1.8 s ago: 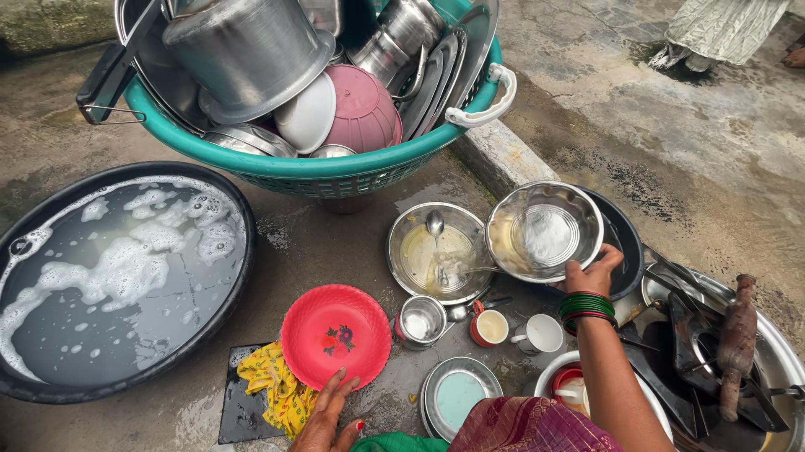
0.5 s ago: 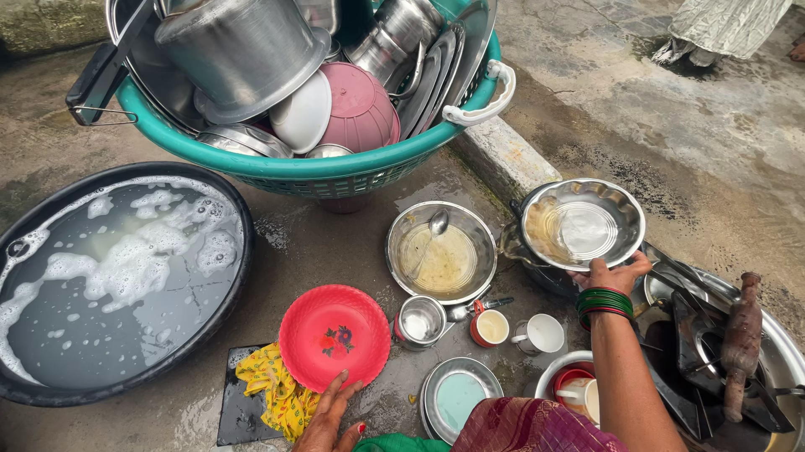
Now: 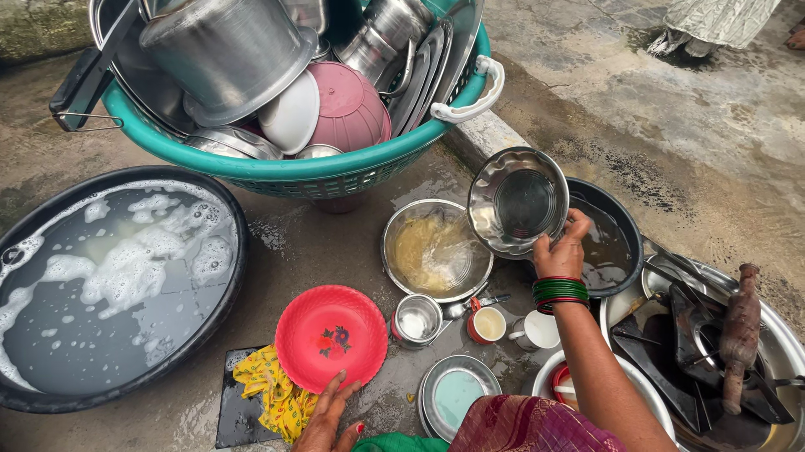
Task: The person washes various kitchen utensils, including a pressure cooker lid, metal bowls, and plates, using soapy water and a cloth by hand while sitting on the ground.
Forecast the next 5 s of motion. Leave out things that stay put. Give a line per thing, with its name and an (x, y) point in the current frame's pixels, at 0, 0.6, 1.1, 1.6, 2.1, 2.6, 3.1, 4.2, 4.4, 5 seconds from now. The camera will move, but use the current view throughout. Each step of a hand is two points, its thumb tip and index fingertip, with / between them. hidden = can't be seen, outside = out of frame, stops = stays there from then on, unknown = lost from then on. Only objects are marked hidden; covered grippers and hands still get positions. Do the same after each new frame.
small fluted steel bowl: (518, 202) (478, 240) (340, 352) (333, 335) stops
wide steel bowl: (436, 251) (436, 251) (436, 251) (436, 251) (436, 251) (436, 251) (433, 244) (420, 233) (420, 240) (412, 250)
steel spoon: (423, 234) (423, 234) (423, 234) (423, 234) (423, 234) (423, 234) (473, 265) (492, 249) (428, 271) (395, 262)
left hand: (359, 427)/(359, 381) (365, 418)/(357, 373) (294, 398)/(272, 371) (300, 409)/(298, 373) (311, 428)/(317, 401) (322, 426)/(327, 400) (321, 424)/(326, 398) (328, 421)/(332, 393) (327, 421)/(333, 393) (304, 426)/(310, 392)
right hand: (544, 233)/(571, 211) (519, 260)/(531, 233) (427, 302)/(422, 295) (410, 299)/(414, 294) (418, 293)/(402, 275) (436, 281)/(424, 274) (431, 276)/(426, 273) (446, 256)/(442, 251) (436, 286)/(432, 270) (385, 299)/(378, 285)

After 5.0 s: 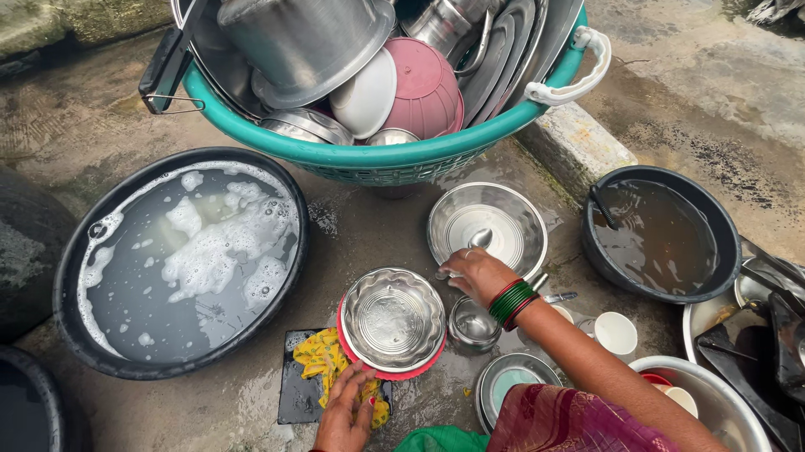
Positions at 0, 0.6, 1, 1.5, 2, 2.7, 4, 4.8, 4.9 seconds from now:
small fluted steel bowl: (392, 319) (392, 315) (390, 293) (436, 231) (488, 221) stops
steel spoon: (469, 250) (430, 205) stops
red plastic plate: (392, 374) (392, 374) (392, 374) (392, 374) (391, 318) (365, 264) stops
small steel pot: (473, 325) (473, 325) (473, 325) (473, 325) (473, 325) (470, 313) (238, 392) outside outside
yellow patterned cloth: (332, 365) (332, 365) (332, 365) (332, 365) (332, 365) (341, 370) (305, 427) (331, 435) (318, 449)
left hand: (368, 405)/(374, 373) (358, 402)/(357, 368) (362, 399)/(354, 364) (365, 399)/(357, 366) (366, 398)/(358, 367) (357, 395)/(354, 365) (215, 369)/(248, 360) (276, 392)/(333, 382) (285, 381)/(331, 371)
right hand: (452, 286)/(445, 271) (406, 369)/(407, 358) (398, 324)/(395, 315) (460, 221)/(459, 213) (423, 332)/(417, 328) (462, 328)/(458, 311) (352, 417)/(333, 396) (343, 380)/(337, 376) (356, 382)/(324, 386)

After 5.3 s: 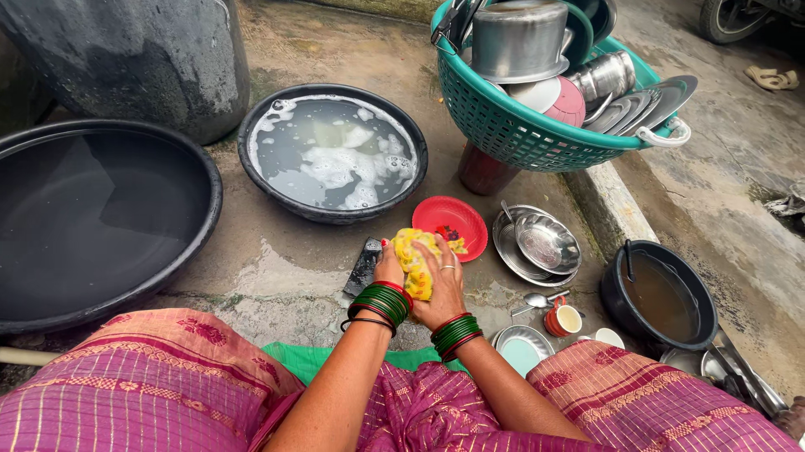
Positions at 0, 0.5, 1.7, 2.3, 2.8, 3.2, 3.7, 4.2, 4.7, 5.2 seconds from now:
small steel pot: (435, 279) (425, 269) hidden hidden (416, 271) (383, 262) (396, 259) (411, 257) (419, 294) (407, 276)
yellow patterned cloth: (416, 259) (461, 260) (415, 276) (416, 265) (455, 268) (442, 265) (408, 297) (450, 259) (429, 258) (439, 269)
left hand: (381, 237)/(404, 249) (391, 249)/(405, 259) (370, 255)/(391, 270) (366, 251)/(390, 259) (387, 247)/(403, 266) (357, 250)/(376, 256) (399, 232)/(420, 267) (390, 230)/(415, 239) (408, 237)/(411, 260) (392, 248)/(401, 278)
right hand: (407, 284)/(430, 237) (470, 254)/(449, 249) (428, 261)/(421, 259) (421, 261)/(422, 254) (468, 250)/(445, 254) (455, 228)/(436, 237) (402, 297)/(418, 248) (465, 256)/(428, 253) (439, 260)/(439, 250) (456, 261)/(438, 253)

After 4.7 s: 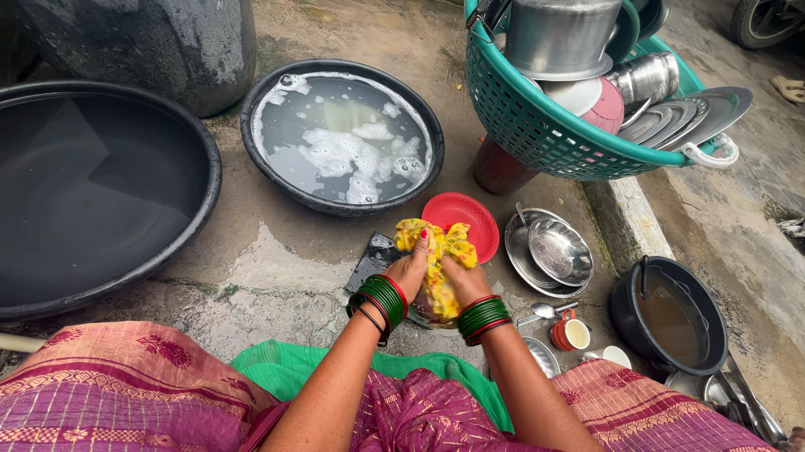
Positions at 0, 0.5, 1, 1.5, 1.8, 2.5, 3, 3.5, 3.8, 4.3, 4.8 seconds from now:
small steel pot: (428, 301) (413, 277) (401, 272) (408, 296) (410, 295) (414, 293) (417, 291) (410, 297) stops
yellow patterned cloth: (436, 259) (446, 272) (465, 262) (424, 267) (418, 275) (417, 288) (416, 325) (410, 324) (415, 295) (420, 296) (421, 296)
left hand: (419, 237)/(418, 259) (399, 244)/(405, 276) (402, 292)/(399, 291) (407, 314)/(398, 256) (410, 304)/(403, 253) (403, 308)/(407, 262) (393, 314)/(415, 260) (398, 319)/(416, 270) (398, 319)/(409, 263) stops
right hand: (448, 262)/(448, 252) (466, 266)/(447, 255) (496, 241)/(479, 235) (449, 244)/(428, 242) (410, 299)/(426, 276) (434, 281)/(431, 269) (409, 306)/(414, 303) (411, 328)/(400, 311) (400, 308)/(403, 301) (406, 308)/(408, 308) (418, 295)/(409, 294)

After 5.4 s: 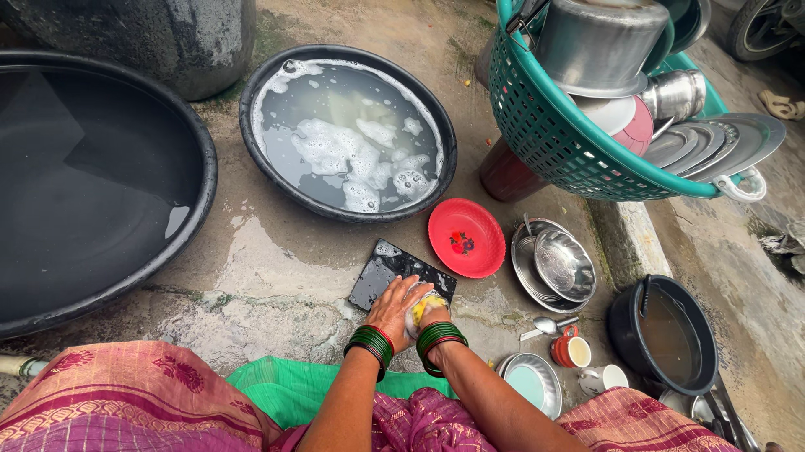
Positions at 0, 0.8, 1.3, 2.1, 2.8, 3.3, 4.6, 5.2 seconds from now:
right hand: (415, 314)/(413, 313) (424, 328)/(422, 321) (425, 324)/(423, 318) (417, 312)/(414, 312) (423, 319)/(425, 313) (419, 326)/(419, 317) (422, 312)/(424, 310) (427, 303)/(423, 301)

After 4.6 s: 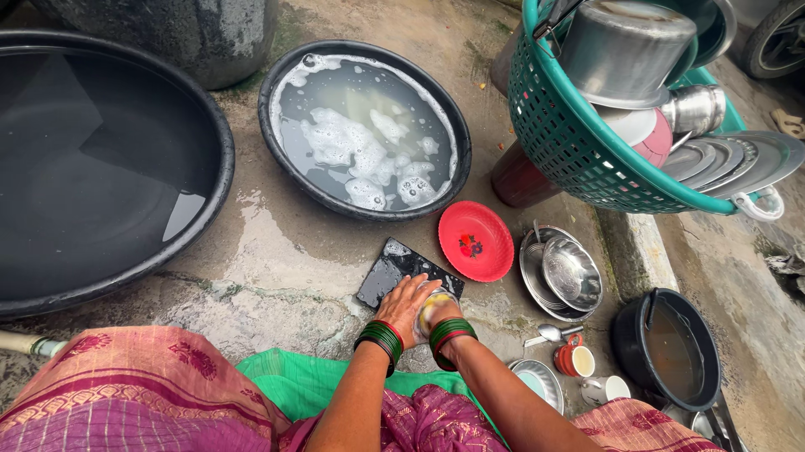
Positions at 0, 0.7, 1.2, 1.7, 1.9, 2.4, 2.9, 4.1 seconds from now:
left hand: (430, 343)/(436, 282) (422, 338)/(441, 282) (423, 339)/(442, 284) (420, 338)/(441, 283) (413, 339)/(438, 285) (417, 341)/(438, 284) (419, 332)/(437, 279) (432, 336)/(433, 278)
right hand: (424, 314)/(427, 312) (430, 305)/(426, 303) (425, 314)/(423, 312) (425, 306)/(417, 304) (427, 325)/(427, 318) (428, 326)/(427, 313) (423, 315)/(424, 307) (442, 320)/(435, 299)

